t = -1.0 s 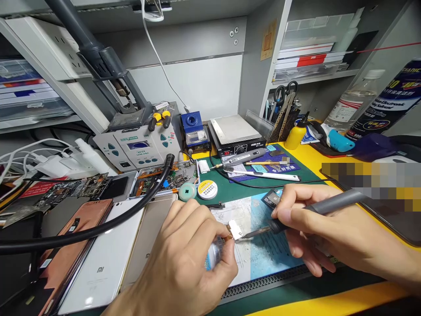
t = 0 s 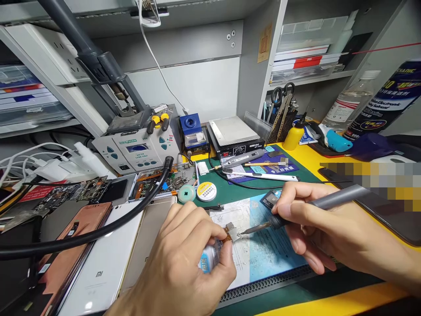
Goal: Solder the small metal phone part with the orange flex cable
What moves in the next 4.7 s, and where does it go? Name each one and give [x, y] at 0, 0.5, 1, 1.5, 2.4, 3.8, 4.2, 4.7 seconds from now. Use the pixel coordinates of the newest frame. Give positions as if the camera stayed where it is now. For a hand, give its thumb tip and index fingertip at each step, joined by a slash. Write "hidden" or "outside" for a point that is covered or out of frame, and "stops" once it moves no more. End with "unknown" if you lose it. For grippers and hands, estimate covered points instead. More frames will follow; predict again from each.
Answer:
grey soldering iron: [316, 205] [317, 205] [320, 209] [320, 195] [323, 199] [319, 198] [319, 200] [318, 207]
left hand: [218, 234]/[226, 245] [218, 236]/[226, 246] [217, 234]/[224, 247] [216, 239]/[223, 247] [218, 243]/[227, 249] stops
right hand: [269, 212]/[287, 222] [274, 209]/[280, 215] [285, 223]/[285, 221] [274, 203]/[293, 216] [277, 201]/[295, 223] [274, 200]/[294, 220] [274, 200]/[275, 210] [270, 221]/[292, 225]

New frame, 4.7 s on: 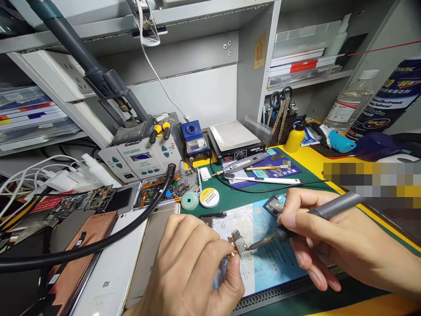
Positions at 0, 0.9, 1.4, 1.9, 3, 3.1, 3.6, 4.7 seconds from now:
grey soldering iron: [320, 213] [326, 198] [325, 191] [323, 186] [313, 201] [312, 201] [313, 204] [307, 216]
left hand: [223, 250]/[233, 257] [225, 246]/[232, 256] [227, 249]/[233, 256] [227, 248]/[233, 256] [220, 248]/[230, 259] [221, 248]/[230, 260] [222, 247]/[230, 258] [231, 255]/[233, 264]
right hand: [272, 228]/[295, 232] [280, 208]/[299, 219] [278, 191]/[291, 208] [278, 190]/[280, 199] [277, 216]/[278, 214] [277, 216]/[278, 215] [274, 217]/[278, 217] [274, 230]/[285, 234]

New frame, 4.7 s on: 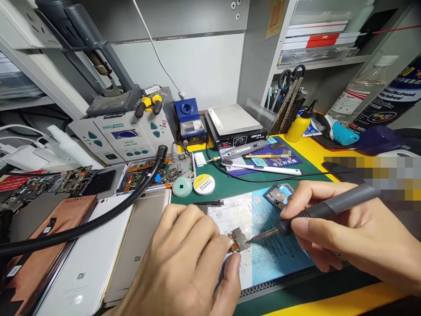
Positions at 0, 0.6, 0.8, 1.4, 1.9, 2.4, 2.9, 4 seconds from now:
right hand: [280, 223]/[289, 227] [281, 222]/[283, 210] [276, 225]/[280, 211] [282, 226]/[288, 224] [284, 230]/[289, 226] [284, 231]/[288, 225] [278, 230]/[280, 217] [284, 221]/[289, 227]

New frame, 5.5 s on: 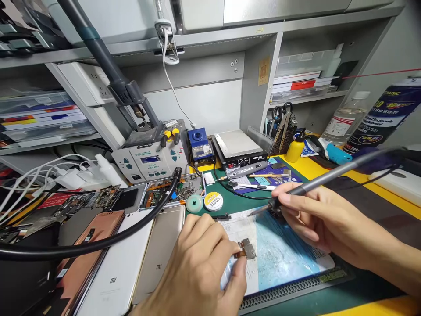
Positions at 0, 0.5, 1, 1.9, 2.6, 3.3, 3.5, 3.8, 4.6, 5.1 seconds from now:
grey soldering iron: [306, 188] [306, 173] [295, 179] [324, 168] [331, 197] [323, 204] [321, 206] [322, 205] [327, 167] [310, 189]
left hand: [237, 251]/[240, 257] [231, 253]/[234, 265] [235, 250]/[238, 258] [235, 250]/[241, 258] [233, 252]/[242, 254] [225, 245]/[233, 243] [203, 227]/[211, 222] [209, 236]/[218, 218] [227, 260]/[234, 252] [234, 257]/[241, 246]
right hand: [277, 195]/[284, 207] [269, 181]/[281, 194] [262, 188]/[280, 200] [276, 183]/[268, 171] [289, 217]/[264, 196] unknown

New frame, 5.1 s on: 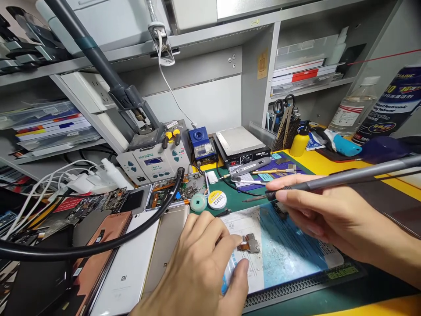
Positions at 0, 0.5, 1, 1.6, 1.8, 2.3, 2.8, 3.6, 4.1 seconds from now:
grey soldering iron: [314, 184] [321, 181] [321, 210] [318, 211] [319, 212] [316, 212] [317, 214] [317, 218] [319, 220]
left hand: [239, 255]/[245, 244] [244, 252]/[248, 249] [242, 248]/[248, 255] [239, 243]/[243, 256] [240, 243]/[244, 256] [241, 244]/[245, 251] [241, 244]/[245, 255] [238, 246]/[242, 259] [237, 247]/[243, 256]
right hand: [275, 190]/[268, 186] [285, 183]/[287, 198] [291, 225]/[298, 223] [285, 230]/[295, 230] [284, 232]/[296, 232] [277, 226]/[295, 233] [278, 229]/[297, 236] [278, 230]/[298, 236] [277, 234]/[298, 238]

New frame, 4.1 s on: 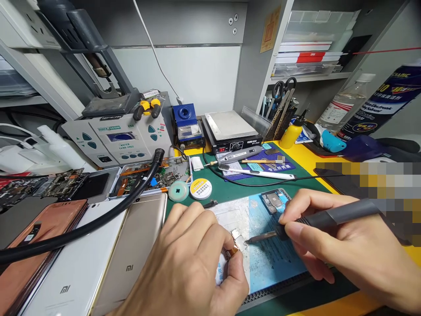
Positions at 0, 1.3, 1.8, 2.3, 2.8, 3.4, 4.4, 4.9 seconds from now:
grey soldering iron: [322, 219] [323, 214] [324, 215] [324, 216] [323, 217] [327, 224] [337, 254] [333, 278]
right hand: [272, 233]/[292, 236] [271, 224]/[291, 231] [272, 223]/[294, 235] [273, 221]/[293, 235] [275, 221]/[291, 236] [275, 237]/[290, 238] [287, 245]/[293, 256] [291, 261]/[295, 272]

